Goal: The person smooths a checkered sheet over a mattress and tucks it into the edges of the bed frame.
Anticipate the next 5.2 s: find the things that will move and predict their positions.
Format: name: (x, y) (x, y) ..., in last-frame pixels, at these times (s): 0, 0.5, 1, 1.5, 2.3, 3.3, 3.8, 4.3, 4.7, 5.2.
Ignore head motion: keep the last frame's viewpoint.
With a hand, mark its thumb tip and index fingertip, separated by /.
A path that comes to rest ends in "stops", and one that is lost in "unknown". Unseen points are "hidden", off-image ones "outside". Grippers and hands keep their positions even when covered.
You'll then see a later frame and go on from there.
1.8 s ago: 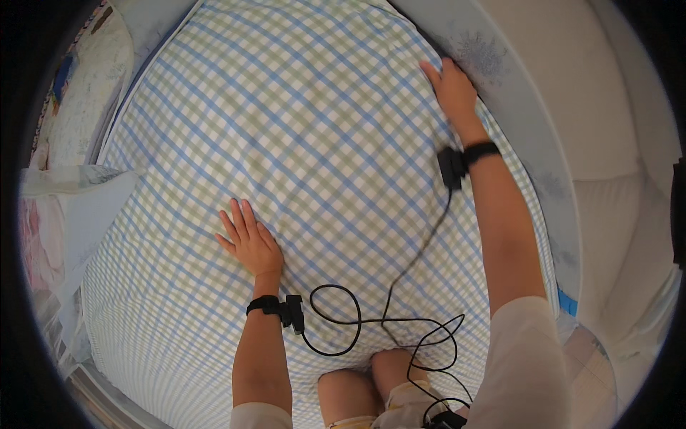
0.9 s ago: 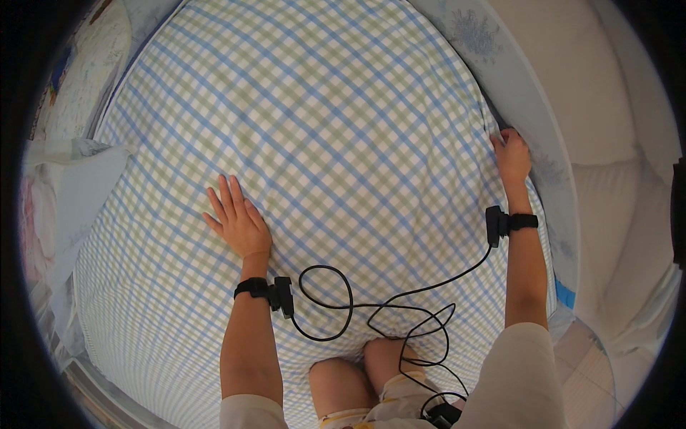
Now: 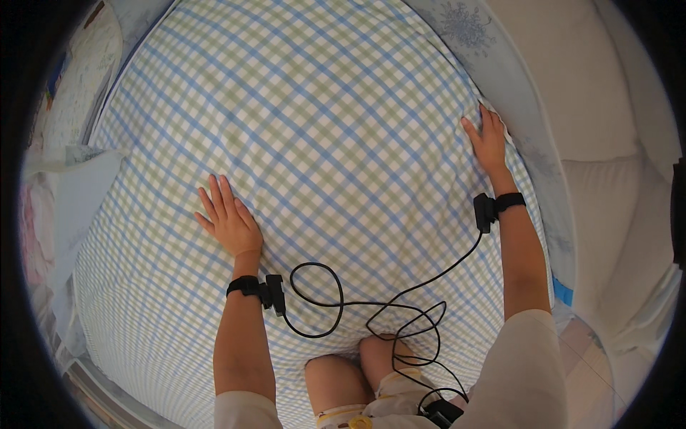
blue and green checkered sheet: (292, 191) (281, 190) (267, 185) (256, 188) (255, 189) (254, 192) (257, 195) (272, 195) (282, 203) (289, 208)
right hand: (465, 121)/(483, 105) (469, 119)/(483, 113) (427, 63)/(428, 49) (397, 6)/(400, 4) (374, 7)/outside (385, 16)/(407, 20) (414, 41)/(429, 37) (475, 103)/(487, 105) (514, 173)/(526, 169) (527, 166)/(528, 161)

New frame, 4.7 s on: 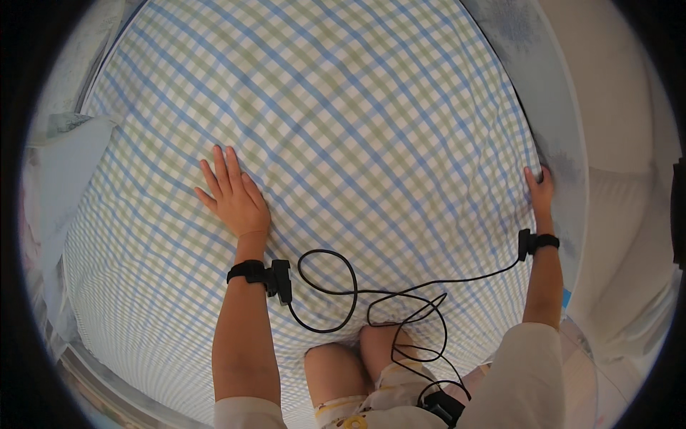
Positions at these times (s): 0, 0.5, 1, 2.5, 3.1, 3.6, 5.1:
blue and green checkered sheet: (289, 180) (298, 187) (298, 187) (292, 178) (290, 179) (248, 218) (248, 218)
left hand: (241, 173)/(230, 146) (238, 172)/(226, 145) (239, 173)/(227, 144) (240, 172)/(229, 145) (239, 174)/(228, 147) (243, 174)/(229, 147) (262, 322)/(244, 321)
right hand: (526, 168)/(537, 166) (540, 163)/(540, 159) (546, 172)/(547, 172) (509, 106)/(509, 108) (496, 123)/(502, 100) (486, 128)/(494, 107) (486, 94)/(490, 80)

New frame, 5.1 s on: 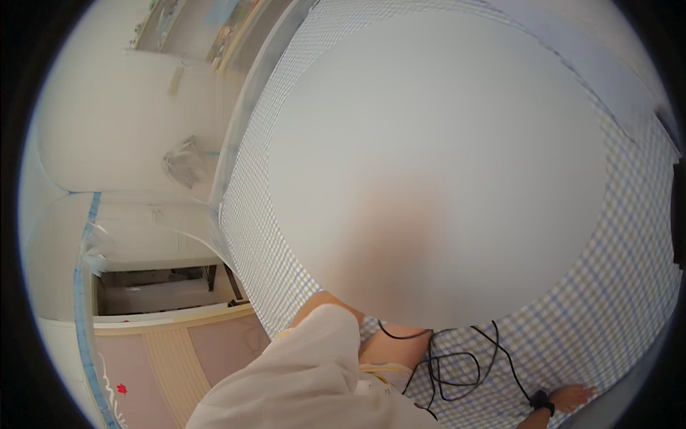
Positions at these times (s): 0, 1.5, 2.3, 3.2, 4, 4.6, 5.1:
blue and green checkered sheet: (439, 182) (439, 182) (439, 182) (439, 182) (439, 182) (416, 349) (405, 311)
left hand: (433, 218)/(432, 199) (422, 206)/(425, 184) (424, 201)/(430, 181) (435, 172)/(440, 152) (387, 373)/(397, 366) (388, 384)/(402, 372) (319, 405)/(324, 405)
right hand: (585, 393)/(595, 394) (545, 375)/(560, 377) (570, 405)/(580, 409) (425, 410)/(444, 420) outside outside outside

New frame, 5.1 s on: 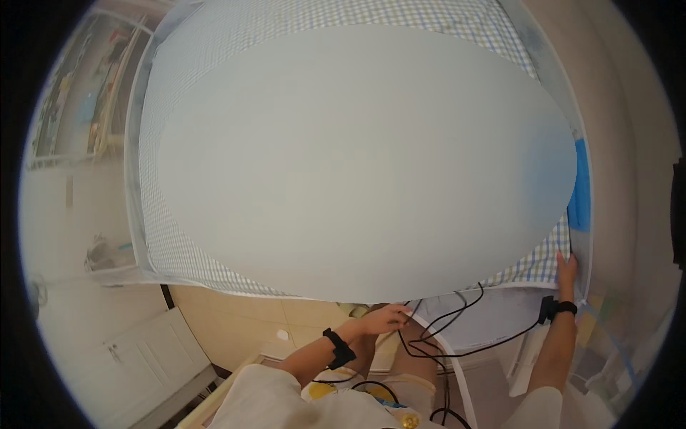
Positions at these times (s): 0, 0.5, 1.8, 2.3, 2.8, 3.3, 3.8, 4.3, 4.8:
blue and green checkered sheet: (338, 118) (332, 145) (367, 122) (350, 127) (340, 112) (309, 101) (295, 109) (294, 121) (298, 123)
pink floral mattress pad: hidden hidden hidden (543, 278) (497, 204) (461, 146) (437, 160) (432, 167) (439, 168)
left hand: (403, 313)/(410, 310) (374, 330)/(382, 334) (372, 279)/(363, 278) (375, 287)/(361, 287) (382, 256)/(377, 239) (386, 190)/(377, 169) (355, 161)/(352, 169) (347, 158)/(346, 167) (357, 174)/(357, 169)
right hand: (559, 252)/(565, 251) (553, 259)/(557, 259) (552, 259)/(556, 256) (553, 256)/(558, 254) (420, 239)/(425, 223) (373, 229)/(374, 220) (420, 118)/(407, 104) (434, 91)/(425, 82) (445, 79)/(428, 62)

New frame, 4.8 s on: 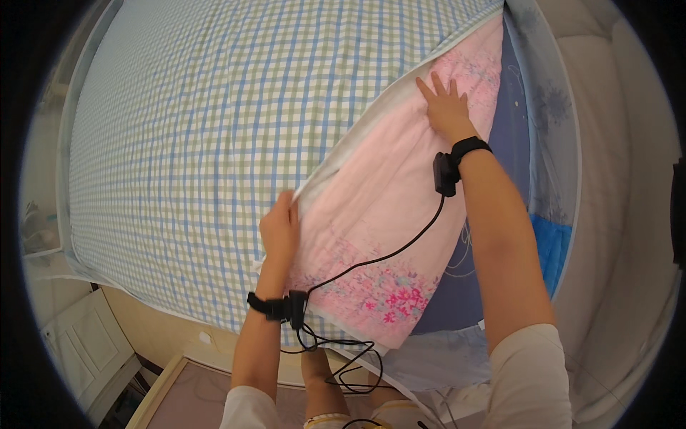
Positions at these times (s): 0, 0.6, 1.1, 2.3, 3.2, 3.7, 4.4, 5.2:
blue and green checkered sheet: (236, 129) (230, 138) (217, 137) (227, 143) (218, 175) (208, 196) (221, 168) (316, 145)
pink floral mattress pad: (394, 204) (389, 209) (408, 195) (402, 211) (407, 220) stops
left hand: (300, 211)/(300, 203) (276, 238)/(274, 231) (263, 237)/(261, 236) (269, 269)/(270, 260) (269, 290)/(268, 284) (291, 290)/(281, 276) (372, 333)/(381, 329) (386, 331)/(391, 321)
right hand: (432, 107)/(419, 82) (409, 95)/(405, 92) (294, 300)/(287, 265) (296, 289)/(293, 271) (329, 233)/(335, 230) (318, 258)/(322, 247) (367, 290)/(377, 273) (500, 312)/(504, 306)

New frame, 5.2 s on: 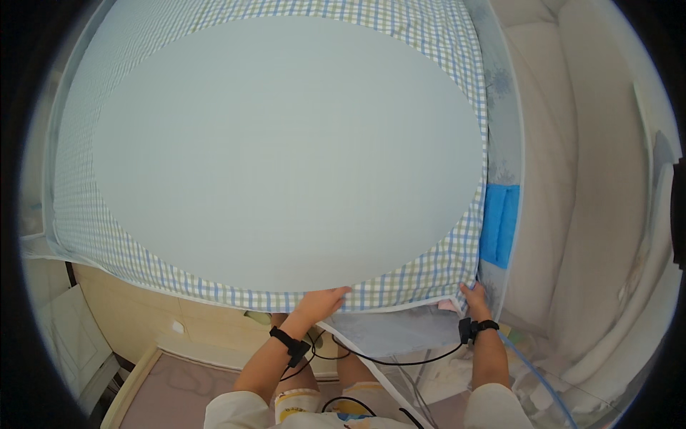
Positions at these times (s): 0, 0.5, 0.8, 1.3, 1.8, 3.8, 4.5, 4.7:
blue and green checkered sheet: (273, 123) (271, 111) (270, 104) (278, 107) (302, 91) (308, 91) (314, 80) (316, 80)
left hand: (342, 300)/(346, 290) (351, 299)/(357, 286) (311, 184)/(316, 175) (347, 180)/(347, 164) (332, 114)/(333, 96) (331, 121)/(330, 104) (330, 121)/(329, 104) unknown
right hand: (460, 285)/(464, 281) (464, 258)/(474, 252) (443, 222)/(464, 208) (351, 84)/(355, 64) (443, 94)/(454, 86) (474, 75)/(477, 78) (480, 67)/(486, 66) (469, 67)/(478, 63)

